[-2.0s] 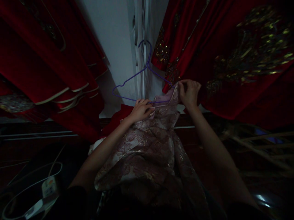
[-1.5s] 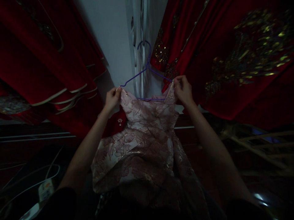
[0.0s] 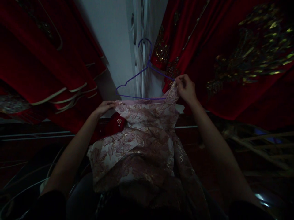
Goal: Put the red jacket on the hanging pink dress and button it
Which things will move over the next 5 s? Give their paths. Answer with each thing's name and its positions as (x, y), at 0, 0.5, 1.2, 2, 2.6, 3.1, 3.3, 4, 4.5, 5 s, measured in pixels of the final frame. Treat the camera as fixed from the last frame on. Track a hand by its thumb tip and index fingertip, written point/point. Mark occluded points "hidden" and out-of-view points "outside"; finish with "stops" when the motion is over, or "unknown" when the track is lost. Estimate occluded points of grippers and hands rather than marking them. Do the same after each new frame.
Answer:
small red jacket: (114, 125) (114, 125) (114, 125) (121, 116) (123, 112) (126, 101) (119, 100) (111, 103) (110, 104) (120, 89)
left hand: (118, 103)/(118, 104) (114, 94)/(114, 95) (125, 84)/(126, 85) (120, 117)/(122, 111) unknown
right hand: (178, 79)/(176, 79) (178, 79)/(176, 80) (176, 80)/(174, 82) (176, 79)/(175, 82) (177, 80)/(174, 81) (169, 81)/(169, 87) (153, 89)/(158, 93) (141, 87)/(139, 88) (138, 92)/(136, 95) (151, 83)/(150, 78)

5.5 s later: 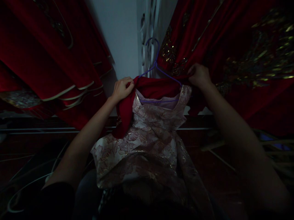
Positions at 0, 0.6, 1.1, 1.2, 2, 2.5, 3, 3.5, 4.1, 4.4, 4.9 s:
small red jacket: (149, 88) (151, 88) (154, 88) (154, 88) (154, 88) (156, 89) (149, 93) (148, 95) stops
left hand: (133, 84)/(131, 88) (135, 86)/(135, 88) (135, 85)/(135, 88) (136, 85)/(135, 88) (137, 86)/(137, 89) (137, 86)/(135, 89) (145, 103)/(144, 101) (145, 105)/(141, 101) (147, 107)/(146, 104) stops
right hand: (191, 78)/(188, 75) (196, 97)/(197, 90) (204, 86)/(199, 80) (205, 88)/(200, 80) (186, 93)/(185, 89) (150, 103)/(147, 99) (150, 107)/(150, 105) (150, 107)/(151, 101) stops

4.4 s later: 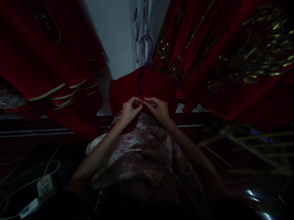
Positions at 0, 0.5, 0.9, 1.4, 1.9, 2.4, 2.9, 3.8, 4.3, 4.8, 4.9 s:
small red jacket: (143, 94) (143, 95) (143, 95) (144, 97) (145, 102) (145, 103) (145, 102) (144, 102) (143, 100) stops
left hand: (142, 105)/(142, 102) (141, 104)/(142, 103) (142, 106)/(143, 102) (142, 114)/(141, 105) (161, 120)/(158, 112) (153, 112)/(149, 107) (136, 109)/(139, 109) (126, 108)/(124, 105) (125, 105)/(126, 105) (128, 107)/(127, 104) (128, 107)/(127, 104)
right hand: (145, 104)/(144, 100) (144, 103)/(144, 99) (147, 108)/(148, 97) (158, 119)/(159, 112) (167, 112)/(166, 112) (170, 110)/(169, 108) (159, 116)/(158, 114) (147, 115)/(148, 111) (131, 107)/(134, 98) (131, 106)/(132, 99) (131, 105)/(132, 99)

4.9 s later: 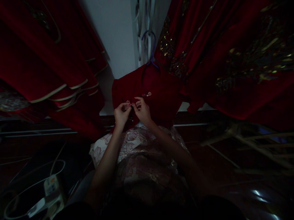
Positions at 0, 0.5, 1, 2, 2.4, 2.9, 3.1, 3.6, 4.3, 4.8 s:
left hand: (131, 107)/(130, 104) (136, 125)/(135, 120) (135, 123)/(131, 122) (132, 123)/(129, 120) (133, 124)/(130, 122) (134, 124)/(133, 122) stops
right hand: (134, 105)/(135, 99) (143, 112)/(142, 111) (148, 124)/(144, 121) (144, 123)/(147, 122) (133, 123)/(135, 120) (139, 123)/(139, 123) stops

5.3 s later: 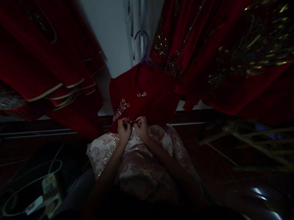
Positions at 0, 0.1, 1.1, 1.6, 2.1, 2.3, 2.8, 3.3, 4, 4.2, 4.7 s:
left hand: (128, 123)/(127, 120) (128, 123)/(126, 120) (132, 122)/(129, 121) (131, 123)/(130, 121) (131, 115)/(131, 114) (125, 105)/(126, 105) (126, 103)/(128, 103) (131, 105)/(130, 106) (143, 96)/(142, 94) stops

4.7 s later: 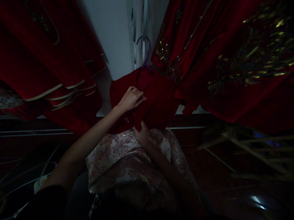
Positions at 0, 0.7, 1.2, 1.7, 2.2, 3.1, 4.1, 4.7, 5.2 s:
pink brocade dress: (138, 156) (138, 156) (138, 156) (138, 156) (138, 156) (138, 156) (138, 156) (141, 148) (144, 148)
small red jacket: (143, 103) (143, 103) (144, 103) (144, 102) (144, 103) (144, 102) (141, 85) (127, 109) (114, 131)
left hand: (144, 100)/(143, 99) (144, 99)/(143, 100) (143, 100)/(143, 96) (143, 100)/(143, 95) (143, 99)/(144, 95) (141, 99)/(141, 94) (109, 85)/(110, 84) unknown
right hand: (136, 127)/(136, 125) (136, 127)/(136, 125) (136, 127)/(136, 124) (135, 127)/(136, 124) (136, 127)/(136, 124) (134, 126)/(138, 123) (161, 89)/(171, 86) (174, 91)/(174, 90) (181, 85)/(180, 86)

